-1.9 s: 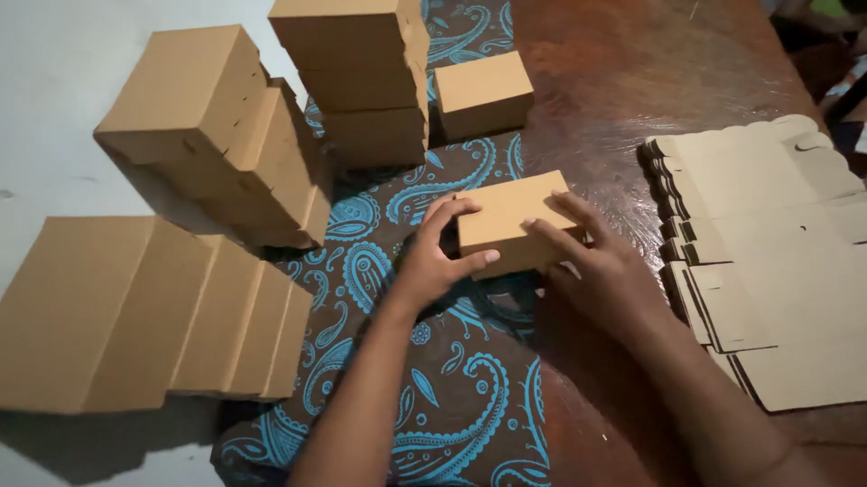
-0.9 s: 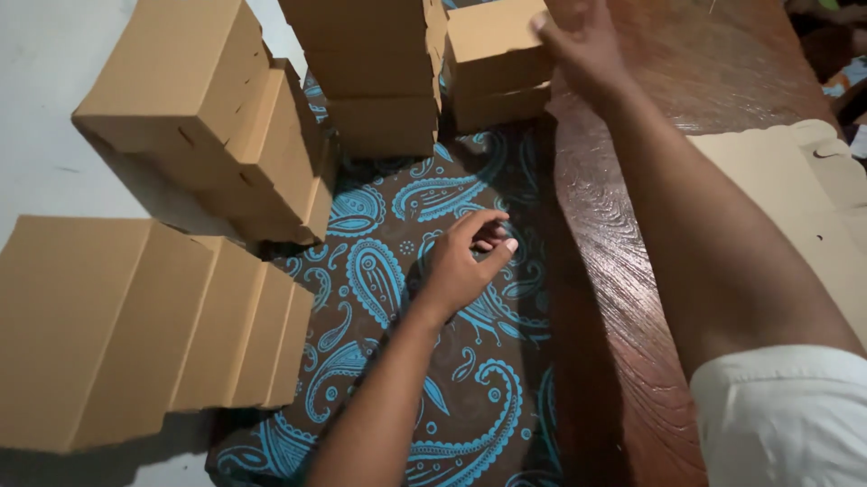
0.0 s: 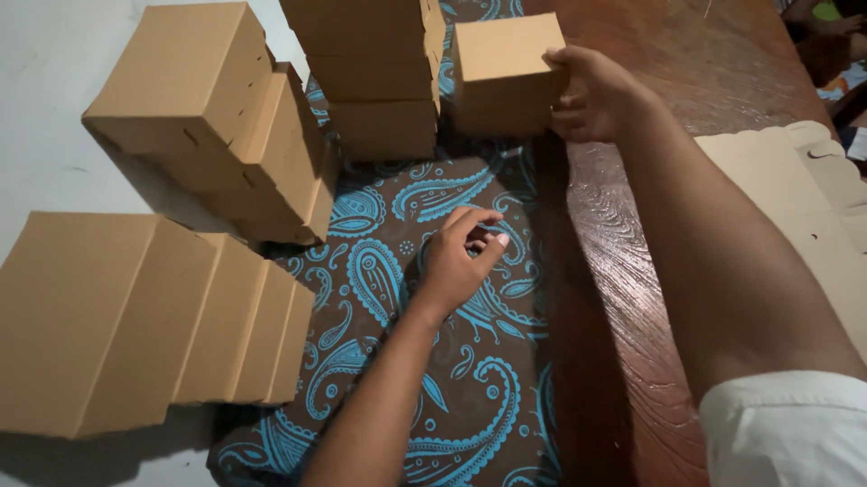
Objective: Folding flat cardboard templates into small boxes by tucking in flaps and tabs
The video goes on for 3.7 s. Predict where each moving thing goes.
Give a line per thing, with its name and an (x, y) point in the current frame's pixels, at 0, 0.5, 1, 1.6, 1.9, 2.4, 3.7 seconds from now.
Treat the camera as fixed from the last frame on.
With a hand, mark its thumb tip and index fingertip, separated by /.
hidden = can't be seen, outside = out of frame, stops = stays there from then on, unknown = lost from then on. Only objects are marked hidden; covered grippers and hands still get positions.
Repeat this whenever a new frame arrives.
scalloped cardboard box template: (806, 237) (806, 237) (806, 237) (806, 237) (798, 249) (799, 248) (804, 255)
left hand: (502, 236)/(504, 222) (502, 244)/(500, 227) (502, 243)/(505, 233) (506, 243)/(510, 230) (507, 241)/(510, 229) (507, 241)/(511, 230) (691, 331)/(706, 296)
right hand: (549, 57)/(552, 79) (562, 153)/(580, 101) (712, 223)/(709, 204) (703, 267)/(722, 198) (734, 247)/(747, 199) (780, 228)/(787, 211) (815, 228)/(808, 199)

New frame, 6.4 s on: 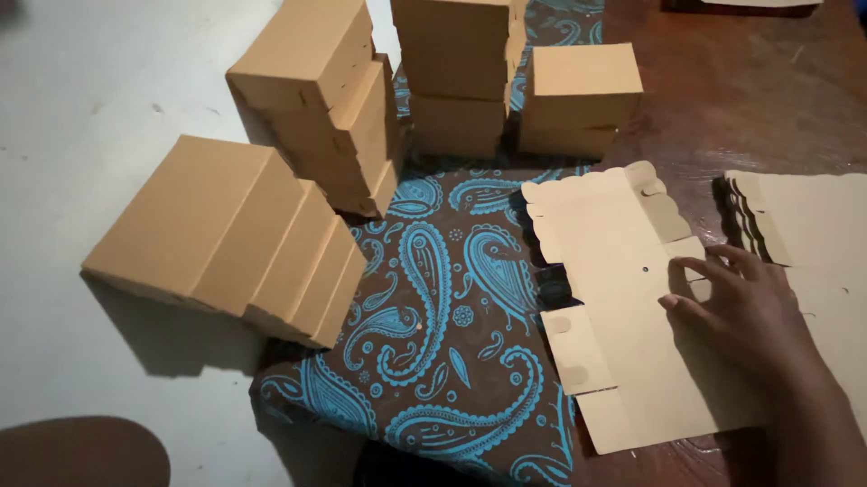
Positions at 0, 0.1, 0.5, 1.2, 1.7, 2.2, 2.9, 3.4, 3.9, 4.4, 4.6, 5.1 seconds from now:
scalloped cardboard box template: (648, 304) (647, 304) (647, 306) (646, 312) (609, 296) (573, 290) (570, 288) (570, 290) (566, 290) (558, 283) (563, 285) (566, 301)
right hand: (670, 302)/(682, 263) (669, 302)/(682, 264) (672, 304)/(684, 267) (724, 365)/(725, 310) (704, 359)/(696, 312) (642, 395)/(688, 335) (653, 403)/(683, 367) (649, 410)/(688, 366) (593, 421)/(585, 397) (624, 419)/(595, 382) (622, 413)/(602, 387) (605, 430)/(588, 403)

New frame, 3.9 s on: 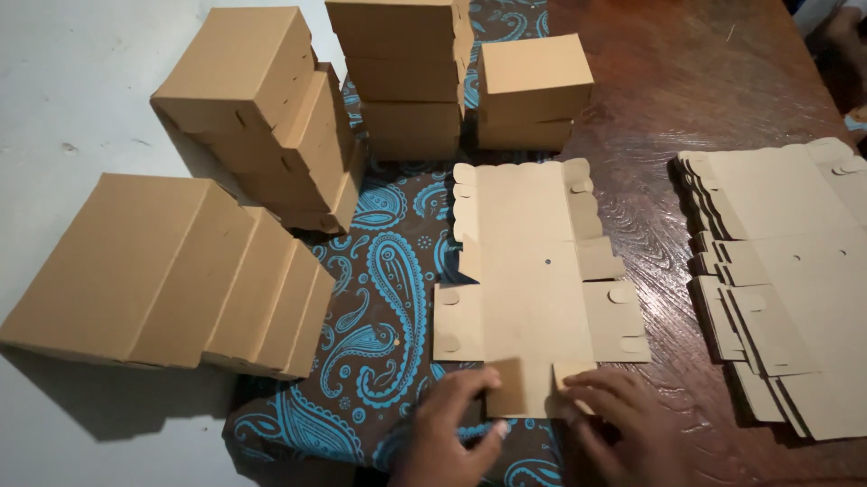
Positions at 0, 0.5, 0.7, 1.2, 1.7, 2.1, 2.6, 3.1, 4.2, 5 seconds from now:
scalloped cardboard box template: (534, 287) (525, 281) (531, 282) (535, 297) (535, 311) (541, 307) (541, 307) (534, 315) (532, 320) (532, 323)
left hand: (497, 423)/(496, 382) (504, 406)/(508, 382) (507, 419)/(512, 380) (485, 425)/(515, 401) (502, 427)/(508, 414) (495, 417)/(510, 416) (500, 428)/(512, 423) (494, 447)/(502, 435) (513, 427)/(517, 411) (512, 420)/(517, 401)
right hand: (572, 415)/(562, 391) (602, 408)/(571, 375) (599, 403)/(578, 380) (585, 422)/(566, 397) (587, 414)/(578, 399) (608, 426)/(601, 403) (611, 434)/(598, 404) (592, 429)/(603, 369) (576, 431)/(568, 402) (584, 430)/(563, 412)

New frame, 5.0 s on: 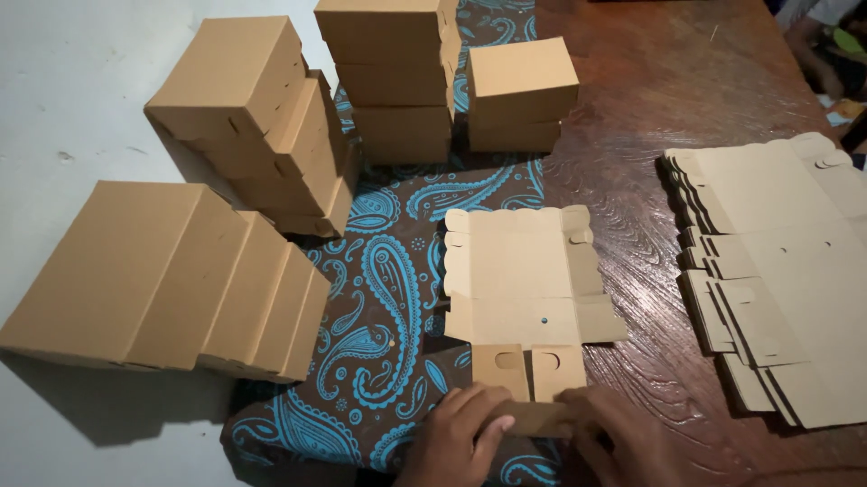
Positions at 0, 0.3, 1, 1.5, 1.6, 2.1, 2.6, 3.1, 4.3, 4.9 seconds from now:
scalloped cardboard box template: (526, 322) (525, 322) (521, 321) (517, 319) (517, 319) (519, 320) (525, 325) (523, 352) (526, 351) (516, 263)
left hand: (507, 418)/(512, 400) (507, 409)/(506, 372) (507, 416)/(492, 340) (486, 404)/(516, 373) (489, 402)/(518, 375) (469, 415)/(514, 370) (473, 434)/(517, 379) (506, 418)/(513, 407) (494, 382)/(491, 332) (490, 287)/(485, 246)
right hand: (579, 427)/(558, 410) (562, 416)/(565, 379) (555, 416)/(617, 323) (564, 448)/(535, 361) (571, 448)/(535, 363) (567, 410)/(559, 370) (589, 440)/(549, 367) (562, 416)/(567, 417) (571, 381)/(578, 330) (549, 270)/(542, 241)

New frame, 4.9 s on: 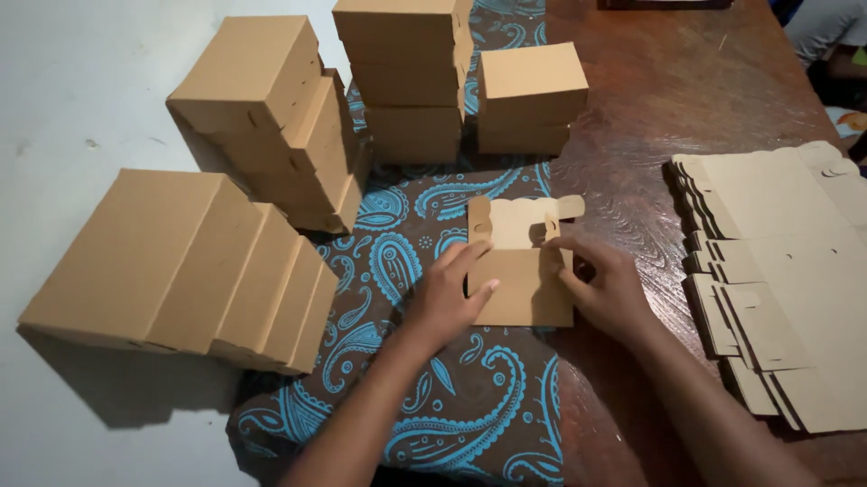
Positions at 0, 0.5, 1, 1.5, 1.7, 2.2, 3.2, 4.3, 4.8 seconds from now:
scalloped cardboard box template: (522, 264) (521, 264) (524, 279) (526, 298) (527, 299) (530, 311) (529, 313) (538, 296) (533, 323)
left hand: (496, 287)/(492, 246) (495, 288)/(492, 247) (500, 305)/(493, 272) (504, 319)/(477, 241) (505, 319)/(480, 243) (507, 329)/(491, 268) (510, 316)/(486, 294) (505, 345)/(535, 328) (529, 397)/(538, 353)
right hand: (555, 272)/(549, 243) (552, 267)/(547, 240) (546, 281)/(545, 268) (572, 261)/(607, 211) (568, 258)/(581, 217) (564, 263)/(554, 238) (551, 281)/(552, 273) (575, 262)/(573, 249) (573, 290)/(569, 287)

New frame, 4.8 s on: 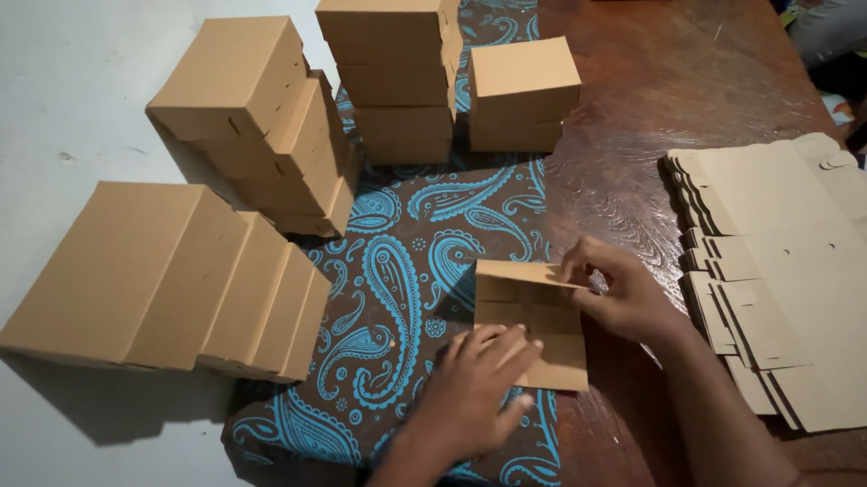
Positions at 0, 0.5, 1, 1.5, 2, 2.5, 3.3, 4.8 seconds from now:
left hand: (526, 397)/(534, 352) (569, 409)/(560, 364) (574, 417)/(568, 357) (575, 417)/(562, 363) (573, 415)/(562, 360) (556, 395)/(559, 359) (563, 391)/(525, 321) (510, 339)/(507, 273)
right hand: (568, 287)/(564, 285) (556, 299)/(560, 299) (550, 284)/(556, 273) (553, 332)/(534, 317) (549, 326)/(565, 326) (566, 330)/(546, 321) (521, 319)/(497, 281) (531, 312)/(534, 258)

